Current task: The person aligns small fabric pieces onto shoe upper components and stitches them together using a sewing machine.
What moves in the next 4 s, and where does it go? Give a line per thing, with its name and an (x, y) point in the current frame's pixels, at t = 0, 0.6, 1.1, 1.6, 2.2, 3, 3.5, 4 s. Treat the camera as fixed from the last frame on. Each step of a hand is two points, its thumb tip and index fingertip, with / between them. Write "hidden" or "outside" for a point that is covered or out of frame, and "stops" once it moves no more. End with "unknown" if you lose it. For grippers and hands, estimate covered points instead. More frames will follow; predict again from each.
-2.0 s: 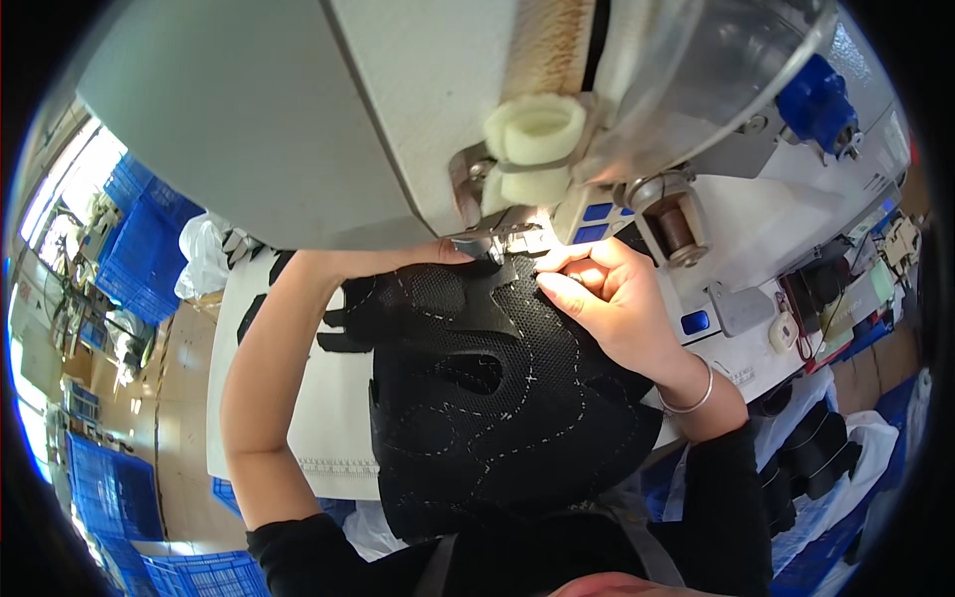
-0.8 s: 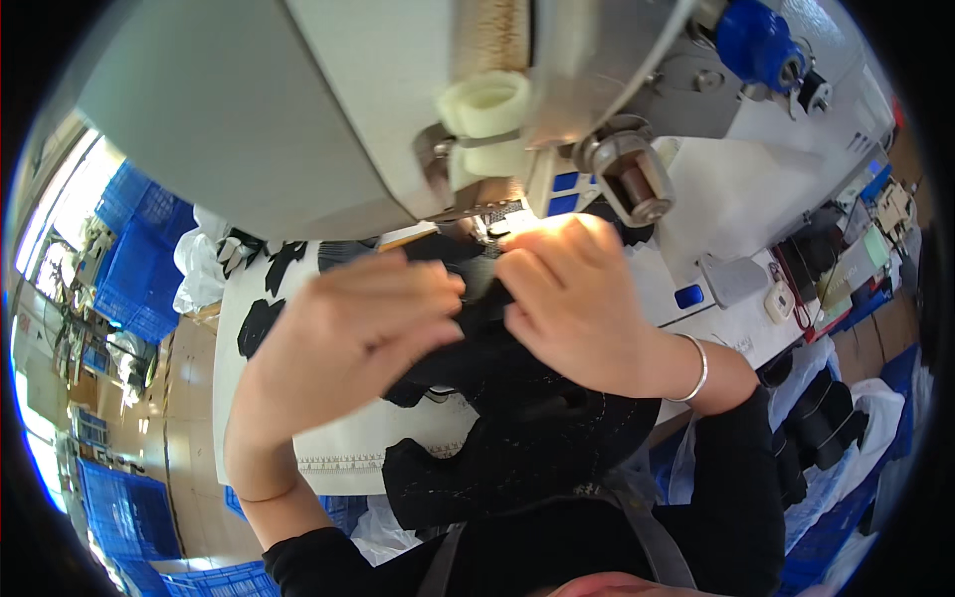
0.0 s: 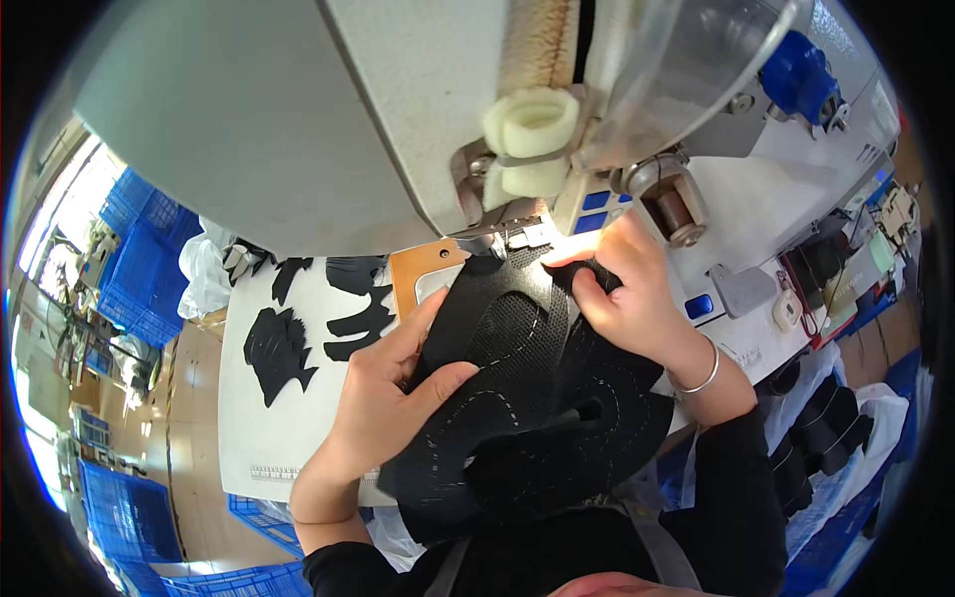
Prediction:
black mesh shoe upper: (530, 381) (540, 374) (528, 328) (553, 282) (556, 294) (527, 299) (520, 314) (485, 336)
small black forked overlay piece: (500, 284) (494, 276) (466, 264) hidden hidden hidden hidden hidden
left hand: (479, 369)/(442, 285) (466, 367)/(427, 285) (508, 355)/(501, 292) (458, 318)/(483, 280) (464, 295)/(471, 261) (478, 303)/(497, 274) (466, 276)/(458, 255) (374, 284)/(362, 272)
right hand: (586, 275)/(559, 262) (570, 265)/(555, 256) (547, 303)/(544, 285) (517, 319)/(519, 302) (498, 319)/(501, 290) (543, 361)/(545, 362) (560, 302)/(560, 292) (549, 306)/(534, 292)

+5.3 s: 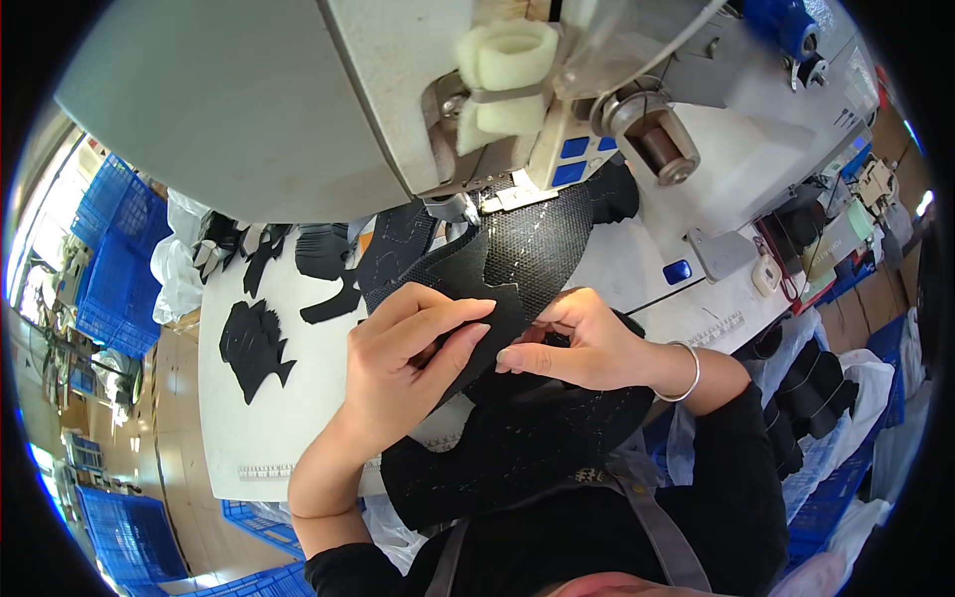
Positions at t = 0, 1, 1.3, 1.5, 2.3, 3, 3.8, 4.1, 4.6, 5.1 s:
black mesh shoe upper: (500, 276) (492, 285) (465, 295) (466, 301) (455, 298) (451, 240) (387, 276) (388, 234) (329, 246) hidden
black mesh shoe upper: (545, 425) (545, 425) (545, 425) (545, 425) (545, 425) (545, 425) (545, 425) (545, 425) (545, 425) (507, 391)
black curved overlay piece: (477, 291) (479, 323) (466, 325) (479, 316) (489, 283) (435, 240) (411, 244) hidden hidden hidden
left hand: (475, 331)/(486, 303) (475, 265)/(424, 290) (467, 257)/(438, 288) (468, 244)/(473, 272) (472, 240)/(453, 228) (447, 301)/(462, 256) (446, 293)/(467, 260) (417, 260)/(443, 243) (343, 220)/(343, 209) (269, 369)/(250, 356)
right hand: (504, 362)/(497, 359) (514, 322)/(516, 369) (498, 334)/(486, 383) (514, 315)/(517, 360) (519, 249)/(528, 293) (522, 357)/(529, 354) (551, 253)/(558, 244) (578, 174)/(579, 144) (583, 178)/(581, 156) (578, 362)/(568, 297)

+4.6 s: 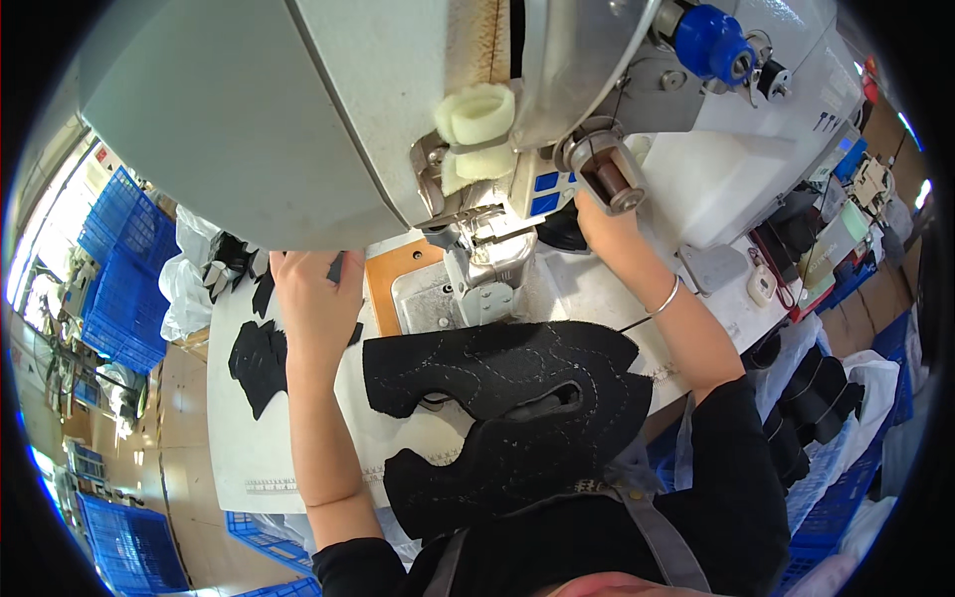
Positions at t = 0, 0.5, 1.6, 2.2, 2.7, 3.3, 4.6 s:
black mesh shoe upper: (530, 403) (504, 401) (480, 409) (515, 371) (510, 355) (493, 347) (457, 326)
small black forked overlay piece: (260, 364) (271, 374) (465, 366) (486, 344) (465, 291) (454, 281) (450, 278)
left hand: (351, 244)/(350, 234) (277, 386)/(259, 373) (451, 341)/(431, 336) (466, 323)/(469, 293) (457, 270)/(441, 251) (431, 283)/(433, 248) (419, 344)/(418, 267)
right hand: (578, 200)/(576, 179) (575, 377)/(564, 315) (525, 336)/(522, 328) (527, 311)/(523, 306) (524, 256)/(532, 249) (520, 263)/(516, 244) (558, 268)/(520, 259)

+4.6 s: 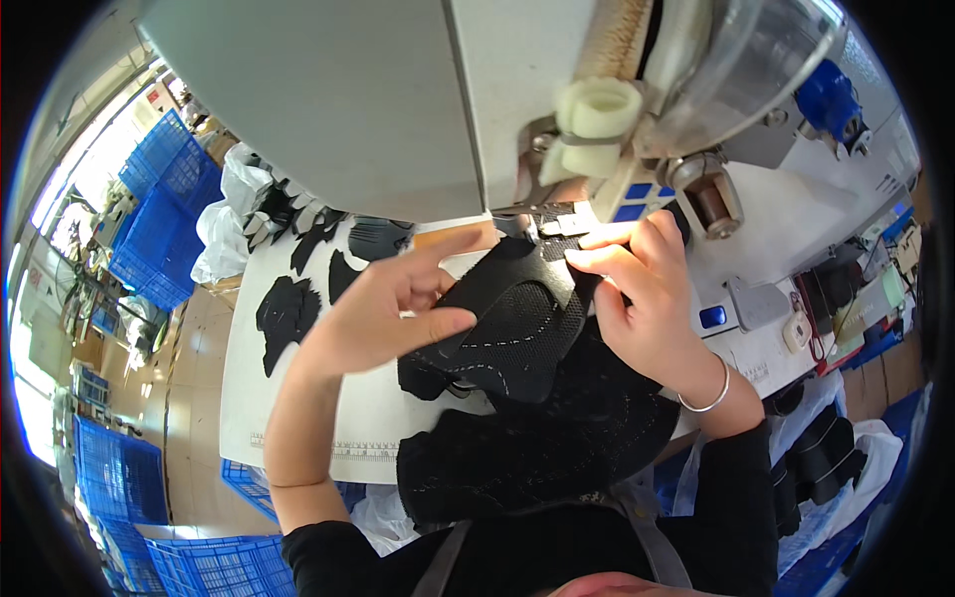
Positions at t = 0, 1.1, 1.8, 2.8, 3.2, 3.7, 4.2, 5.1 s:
black mesh shoe upper: (522, 321) (561, 356) (551, 277) (584, 274) (562, 280) (553, 281) (525, 326) (508, 303)
small black forked overlay piece: (515, 269) (530, 263) (490, 244) hidden hidden hidden hidden hidden
black curved overlay piece: (378, 242) (378, 242) (378, 242) (378, 242) (378, 242) (378, 242) (378, 242) (375, 271)
left hand: (464, 329)/(474, 250) (494, 348)/(468, 264) (512, 315)/(529, 270) (489, 272)/(499, 248) (515, 282)/(542, 245) (497, 269)/(517, 246) (464, 341)/(490, 290) (385, 305)/(375, 289)
right hand: (616, 276)/(583, 260) (604, 260)/(592, 248) (572, 295)/(574, 270) (529, 307)/(535, 278) (596, 343)/(578, 329) (558, 325)/(554, 316) (597, 291)/(598, 273) (564, 409)/(551, 406)

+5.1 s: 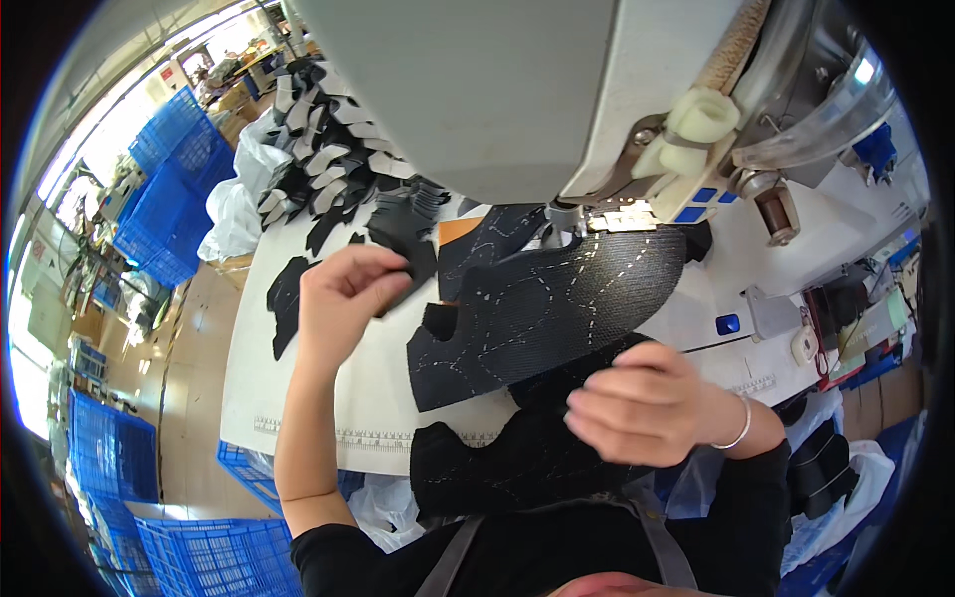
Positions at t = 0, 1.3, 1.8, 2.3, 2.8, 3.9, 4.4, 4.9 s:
black mesh shoe upper: (545, 298) (587, 294) (579, 296) (571, 296) (552, 310) (534, 278) (573, 256) (565, 256)
black curved overlay piece: (406, 257) (575, 303) (563, 327) (573, 326) (591, 313) (594, 270) (575, 226) (570, 243)
left hand: (409, 293)/(400, 276) (539, 351)/(561, 313) (556, 304)/(540, 237) (568, 268)/(543, 289) (567, 244)/(564, 260) (481, 264)/(460, 231) (526, 279)/(553, 262) (498, 242)/(520, 237)
right hand: (594, 408)/(584, 404) (566, 363)/(553, 372) (581, 346)/(579, 386) (587, 344)/(555, 388) (606, 313)/(598, 357) (597, 280)/(601, 320) (638, 297)/(638, 277) (615, 289)/(614, 270)

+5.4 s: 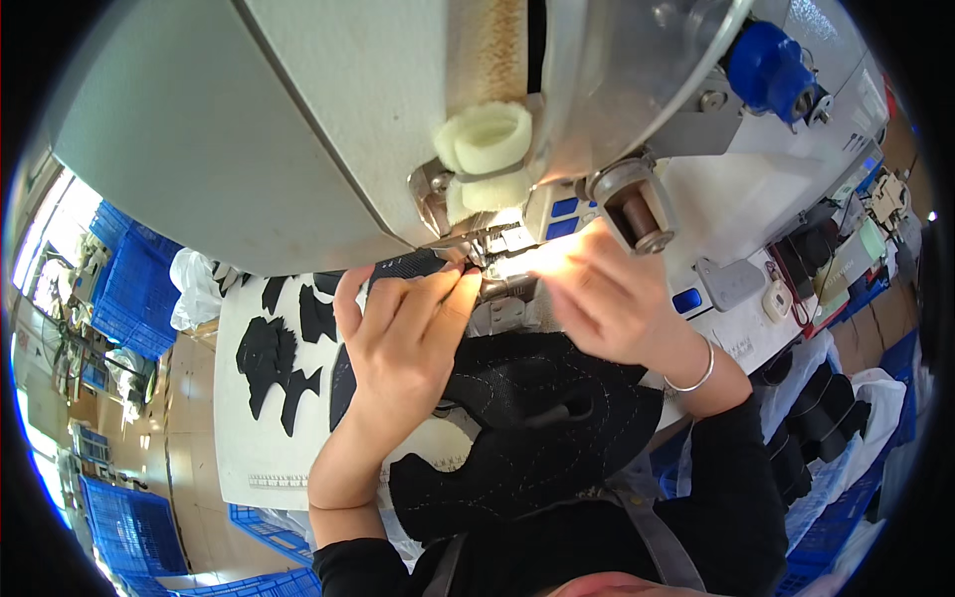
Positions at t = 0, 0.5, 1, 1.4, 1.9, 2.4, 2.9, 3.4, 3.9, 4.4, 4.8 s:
black mesh shoe upper: (537, 410) (537, 410) (537, 410) (522, 403) (516, 389) (532, 404) (520, 404) (514, 375) (515, 364) (484, 352) (491, 363)
small black forked overlay piece: (266, 358) (266, 358) (276, 339) (267, 354) (309, 390) (465, 366) (464, 357) (455, 301) (462, 295) (436, 272) (451, 303)
left hand: (441, 306)/(461, 280) (387, 253)/(399, 236) (308, 355)/(280, 345) (308, 392)/(288, 388) (324, 396)/(319, 376) (467, 345)/(462, 322) (463, 310)/(465, 286) (443, 249)/(439, 241) (449, 328)/(480, 297) (460, 329)/(477, 298) (461, 362)/(438, 270)
right hand: (560, 279)/(552, 261) (577, 176)/(570, 147) (582, 357)/(570, 303) (591, 387)/(570, 313) (590, 338)/(589, 324) (532, 333)/(528, 322) (537, 317)/(529, 295) (530, 267)/(526, 246) (530, 275)/(530, 252) (523, 330)/(516, 287) (567, 278)/(544, 266)

